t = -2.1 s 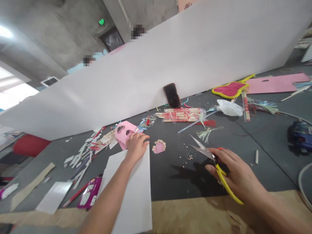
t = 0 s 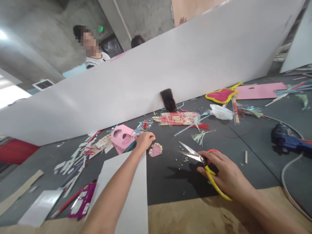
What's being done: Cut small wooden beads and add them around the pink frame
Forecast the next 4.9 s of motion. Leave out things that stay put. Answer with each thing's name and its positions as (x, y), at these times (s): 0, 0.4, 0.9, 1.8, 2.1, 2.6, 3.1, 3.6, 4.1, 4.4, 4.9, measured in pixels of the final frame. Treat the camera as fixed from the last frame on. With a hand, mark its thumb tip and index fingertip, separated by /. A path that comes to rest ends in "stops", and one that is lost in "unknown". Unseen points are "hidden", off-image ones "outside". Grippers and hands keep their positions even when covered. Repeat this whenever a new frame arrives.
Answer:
scissors with yellow and red handles: (204, 161) (204, 160) (204, 162) (202, 163) (200, 165) (197, 169) (200, 172) (199, 172) (199, 173) (201, 174) (198, 172)
short wooden stick piece: hidden hidden (147, 156) (174, 161) hidden hidden hidden hidden hidden hidden hidden
left hand: (154, 137)/(155, 138) (154, 138)/(156, 141) (146, 153)/(147, 153) (174, 177)/(175, 162) (183, 160)/(184, 157) (180, 164)/(184, 165) (182, 166)/(184, 165) (182, 166)/(184, 166) (183, 168)/(185, 168) (184, 168)/(186, 168) (182, 167)/(184, 170)
right hand: (200, 166)/(199, 155) (200, 165)/(199, 154) (200, 166)/(199, 155) (198, 167)/(196, 156) (197, 170)/(195, 156) (193, 180)/(192, 159) (195, 179)/(194, 162) (191, 186)/(192, 161) (194, 181)/(192, 162) (195, 180)/(194, 164) (192, 187)/(191, 159)

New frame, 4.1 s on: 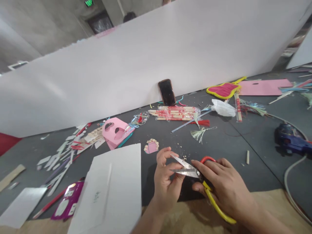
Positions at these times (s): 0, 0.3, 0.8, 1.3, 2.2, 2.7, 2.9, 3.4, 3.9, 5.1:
right hand: (194, 184)/(192, 163) (195, 183)/(194, 165) (191, 190)/(191, 159) (195, 185)/(194, 166) (193, 187)/(191, 162) (195, 182)/(194, 166) (193, 184)/(193, 162) stops

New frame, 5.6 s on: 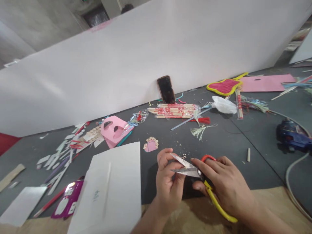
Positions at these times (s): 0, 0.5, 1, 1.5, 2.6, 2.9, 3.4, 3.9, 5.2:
scissors with yellow and red handles: (201, 174) (200, 173) (201, 175) (202, 175) (202, 174) (202, 173) (193, 178) (164, 171) (179, 162)
left hand: (183, 169)/(186, 170) (183, 169)/(186, 170) (180, 169)/(185, 172) (185, 173)/(188, 175) (184, 171)/(188, 173) (185, 168)/(188, 171) (181, 165)/(185, 167) (169, 158)/(172, 159) (171, 158)/(176, 161)
right hand: (195, 181)/(192, 161) (193, 183)/(193, 161) (192, 187)/(191, 159) (196, 183)/(193, 163) (194, 184)/(192, 161) (195, 180)/(194, 163) (191, 181)/(191, 159) (180, 170)/(182, 154) (181, 191)/(180, 150)

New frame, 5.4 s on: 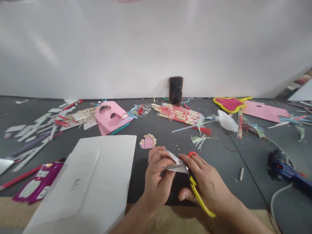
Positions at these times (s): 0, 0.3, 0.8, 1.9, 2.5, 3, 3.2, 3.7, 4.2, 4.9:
scissors with yellow and red handles: (189, 170) (189, 171) (189, 170) (190, 173) (208, 145) (206, 150) stops
short wooden stick piece: hidden hidden hidden hidden (177, 163) (174, 166) (170, 163) (161, 156) (153, 150) (169, 157)
left hand: (175, 163)/(179, 170) (175, 164)/(178, 173) (174, 164)/(178, 167) (177, 166)/(182, 173) (174, 161)/(177, 168) (169, 165)/(175, 170) (163, 163)/(168, 169) (156, 158)/(163, 164) (150, 150)/(157, 154) (167, 158)/(169, 156)
right hand: (178, 198)/(179, 157) (180, 186)/(179, 161) (181, 177)/(181, 166) (182, 180)/(181, 170) (205, 151)/(207, 138) (188, 131)/(185, 130) (162, 121)/(164, 119) (161, 123)/(162, 122) (181, 155)/(178, 158) (220, 180)/(210, 173)

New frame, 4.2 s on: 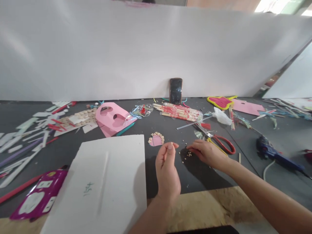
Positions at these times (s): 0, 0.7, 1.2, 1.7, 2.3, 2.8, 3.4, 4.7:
scissors with yellow and red handles: (211, 136) (211, 136) (216, 137) (244, 136) (215, 154) (214, 155) (216, 157) (218, 159)
short wooden stick piece: (173, 144) (185, 148) (191, 151) (192, 151) (188, 153) hidden hidden hidden
left hand: (171, 144)/(176, 147) (185, 149)/(184, 148) (195, 154)/(191, 155) (193, 153)/(192, 151) (188, 150)/(189, 153) (191, 153)/(192, 153) (191, 155)/(193, 155) (193, 156)/(196, 158)
right hand: (192, 148)/(188, 151) (227, 164)/(217, 160) (217, 148)/(215, 141) (226, 155)/(223, 134) (202, 180)/(200, 155) (204, 174)/(198, 153) (203, 174)/(197, 154) (205, 173)/(198, 156)

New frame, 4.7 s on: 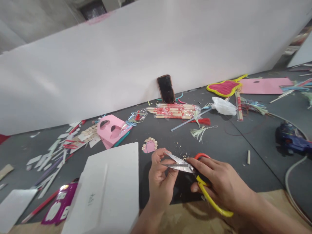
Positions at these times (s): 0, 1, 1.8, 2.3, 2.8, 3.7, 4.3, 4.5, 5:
right hand: (193, 181)/(187, 161) (191, 186)/(187, 162) (190, 182)/(187, 163) (189, 191)/(186, 162) (192, 184)/(190, 167) (189, 188)/(186, 162) (191, 184)/(189, 166) (190, 183)/(188, 163) (189, 190)/(187, 162)

